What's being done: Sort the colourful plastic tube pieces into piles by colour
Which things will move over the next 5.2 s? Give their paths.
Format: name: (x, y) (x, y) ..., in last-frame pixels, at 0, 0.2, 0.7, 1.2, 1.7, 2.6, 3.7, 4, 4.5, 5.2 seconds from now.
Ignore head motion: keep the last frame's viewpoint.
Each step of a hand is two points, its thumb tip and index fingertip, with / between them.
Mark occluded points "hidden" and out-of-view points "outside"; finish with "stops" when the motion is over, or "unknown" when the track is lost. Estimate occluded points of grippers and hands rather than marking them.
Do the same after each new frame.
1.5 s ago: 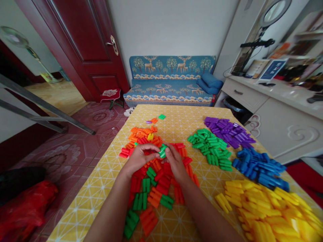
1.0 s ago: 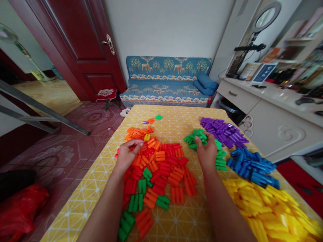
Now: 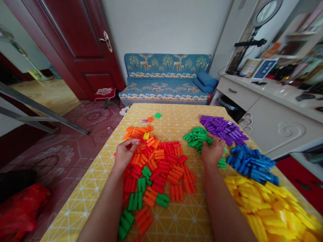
left hand: (139, 143)/(139, 141) (139, 143)/(139, 141) (139, 143)/(139, 142) (139, 143)/(139, 142) (139, 144)/(139, 142) (127, 137)/(128, 135) (134, 164)/(127, 154) (134, 149)/(136, 145) (134, 152)/(135, 147) (141, 157)/(143, 156)
right hand: (206, 143)/(208, 135) (208, 144)/(206, 137) (194, 140)/(193, 137) (151, 180)/(145, 174) (129, 210)/(128, 206) outside (164, 165)/(163, 158) (159, 170)/(156, 160) (144, 177)/(144, 167) (146, 170)/(147, 167)

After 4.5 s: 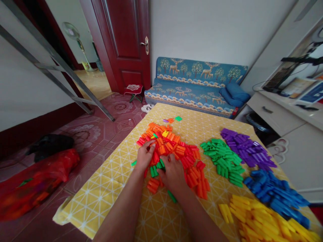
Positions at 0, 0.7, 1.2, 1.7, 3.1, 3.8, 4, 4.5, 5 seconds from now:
bunch of red tube pieces: hidden hidden (152, 147) (144, 146) (173, 161) (173, 161) (181, 151) (212, 126) (218, 119)
left hand: (155, 145)/(155, 141) (161, 150)/(163, 150) (155, 144)/(152, 142) (141, 140)/(144, 140) (173, 156)/(178, 157) (168, 158)/(174, 145) (165, 154)/(171, 146) (166, 153)/(172, 150) (167, 154)/(173, 151)
right hand: (160, 168)/(161, 159) (163, 163)/(164, 160) (171, 158)/(170, 159) (178, 160)/(175, 158) (169, 164)/(168, 155) (174, 159)/(175, 152) (182, 147)/(182, 143) (209, 127)/(209, 124) (217, 122)/(217, 118)

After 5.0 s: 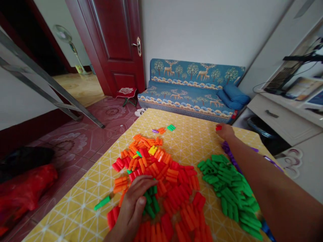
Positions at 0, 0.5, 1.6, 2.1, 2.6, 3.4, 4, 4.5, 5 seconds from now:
bunch of red tube pieces: (219, 128) (211, 131) (209, 135) stops
bunch of red tube pieces: hidden hidden hidden (148, 174) (143, 176) (142, 183) (167, 190) (181, 199) (177, 196)
left hand: (145, 197)/(158, 185) (146, 197)/(159, 186) (146, 193)/(157, 189) (136, 181)/(140, 179) (135, 185)/(138, 171) (136, 182)/(139, 171) (144, 189)/(153, 183) (164, 200)/(168, 182) (170, 169)/(174, 161)
right hand: (217, 131)/(216, 126) (209, 134)/(207, 126) (194, 140)/(193, 130) (164, 167)/(157, 160) (156, 177)/(152, 160) (154, 185)/(156, 170) (168, 182)/(171, 170) (181, 207)/(185, 192) (176, 205)/(180, 188)

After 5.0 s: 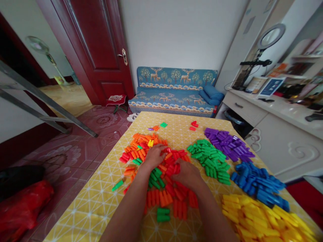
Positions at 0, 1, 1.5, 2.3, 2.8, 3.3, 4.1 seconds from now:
bunch of red tube pieces: (174, 169) (175, 158) (190, 129) (195, 126) stops
left hand: (167, 154)/(169, 148) (170, 154)/(170, 151) (170, 155)/(172, 150) (169, 156)/(170, 150) (167, 159)/(171, 147) (169, 161)/(171, 160) (164, 156)/(165, 156)
right hand: (174, 176)/(176, 165) (174, 156)/(176, 154) (189, 122)/(188, 126) (201, 120)/(200, 123) (180, 138)/(180, 134) (183, 169)/(181, 163) (180, 155)/(178, 151)

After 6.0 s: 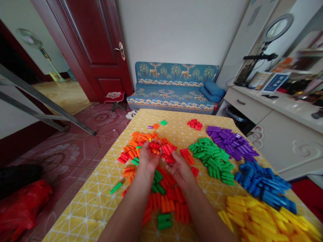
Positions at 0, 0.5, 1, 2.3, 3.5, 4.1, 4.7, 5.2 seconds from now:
bunch of red tube pieces: (164, 151) (163, 154) hidden (168, 157) (163, 145) (173, 157) (197, 123) (196, 124)
left hand: (151, 141)/(154, 139) (163, 142)/(165, 144) (176, 146)/(178, 143) (153, 139)/(160, 138) (165, 143)/(164, 143) (177, 155)/(177, 148) (159, 142)/(163, 139) (162, 143)/(166, 141)
right hand: (171, 152)/(170, 150) (166, 154)/(166, 149) (175, 150)/(171, 148) (169, 154)/(171, 149) (167, 153)/(162, 157) (178, 150)/(176, 148) (198, 117)/(196, 119) (201, 118)/(203, 115)

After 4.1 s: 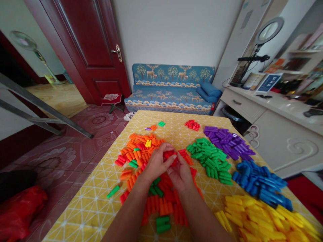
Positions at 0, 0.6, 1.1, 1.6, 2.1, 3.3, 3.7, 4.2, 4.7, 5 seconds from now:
bunch of red tube pieces: (170, 158) (194, 123) stops
bunch of red tube pieces: hidden hidden hidden hidden hidden (178, 158) (169, 154) (165, 162) (168, 154) (171, 154)
left hand: (174, 156)/(174, 149) (156, 144)/(160, 140) (159, 145)/(163, 143) (160, 146)/(162, 143) (161, 160)/(169, 152) (143, 151)/(145, 144) (148, 144)/(149, 143) (158, 150)/(158, 145) (163, 147)/(162, 144) (165, 147)/(167, 145)
right hand: (175, 151)/(173, 150) (195, 117)/(193, 120) (198, 118)/(200, 116) (191, 119)/(192, 122) (181, 159)/(175, 154) (173, 155)/(174, 152) (174, 157)/(168, 151) (165, 166)/(163, 160) (166, 152)/(165, 147) (168, 150)/(168, 146)

